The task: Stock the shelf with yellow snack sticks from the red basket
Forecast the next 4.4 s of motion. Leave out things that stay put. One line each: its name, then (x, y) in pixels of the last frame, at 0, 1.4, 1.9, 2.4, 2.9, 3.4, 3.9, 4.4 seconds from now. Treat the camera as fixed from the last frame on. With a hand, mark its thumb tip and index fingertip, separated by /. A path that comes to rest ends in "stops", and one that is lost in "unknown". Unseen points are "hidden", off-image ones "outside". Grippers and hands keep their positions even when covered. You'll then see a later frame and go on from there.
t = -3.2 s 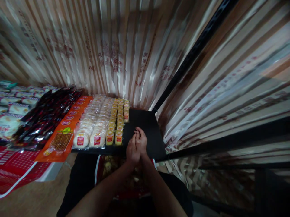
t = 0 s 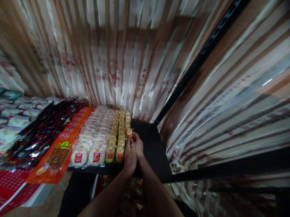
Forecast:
right hand: (131, 138)/(131, 133) (141, 163)/(139, 158) (131, 172)/(128, 166) (125, 161)/(126, 154) (122, 154)/(125, 146) (122, 152)/(122, 147) (123, 152)/(124, 145) (122, 144)/(123, 137)

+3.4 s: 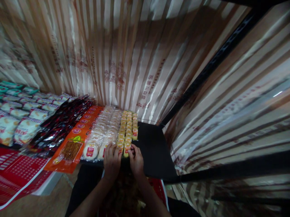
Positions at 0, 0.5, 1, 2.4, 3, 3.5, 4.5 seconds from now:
left hand: (120, 152)/(120, 149) (125, 159)/(127, 154) stops
right hand: (130, 151)/(130, 146) (131, 150)/(132, 144) (130, 143)/(130, 137) (132, 136)/(131, 131) (132, 131)/(133, 126) (131, 126)/(132, 123) (130, 127)/(131, 122)

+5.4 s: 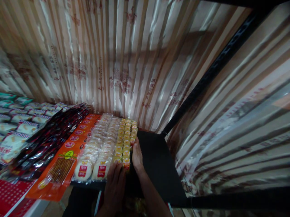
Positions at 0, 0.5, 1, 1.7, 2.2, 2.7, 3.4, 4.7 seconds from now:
left hand: (122, 177)/(126, 169) (124, 177)/(126, 170) (122, 177)/(126, 169) (124, 176)/(127, 168) (122, 175)/(126, 168) (123, 176)/(127, 168) (121, 178)/(125, 170) outside
right hand: (136, 144)/(137, 138) (139, 135)/(138, 130) (140, 133)/(138, 129) (141, 129)/(139, 127) unknown

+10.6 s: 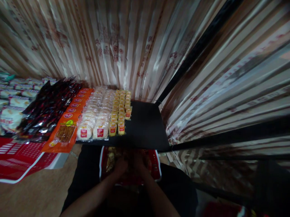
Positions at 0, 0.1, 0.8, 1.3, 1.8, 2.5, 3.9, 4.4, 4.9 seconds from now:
yellow snack stick pack: hidden hidden (133, 157) (138, 145) (132, 120) (128, 117) (125, 115) stops
left hand: (126, 161)/(129, 155) (126, 161)/(128, 153) (128, 160)/(129, 155) (135, 150)/(133, 146) (129, 142)/(129, 136) (130, 145)/(132, 137) unknown
right hand: (132, 156)/(128, 154) (133, 157)/(129, 156) (140, 151)/(138, 155) (138, 149)/(138, 147) (134, 122)/(134, 119) (129, 118)/(130, 114) (119, 142)/(128, 139) (87, 170)/(102, 160) outside/(88, 196)

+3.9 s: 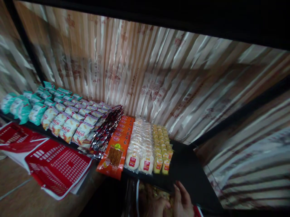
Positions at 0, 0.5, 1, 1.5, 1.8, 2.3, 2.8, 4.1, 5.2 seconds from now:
right hand: (176, 187)/(177, 184) (153, 213)/(156, 204) outside outside outside outside outside (167, 165)/(168, 162) outside

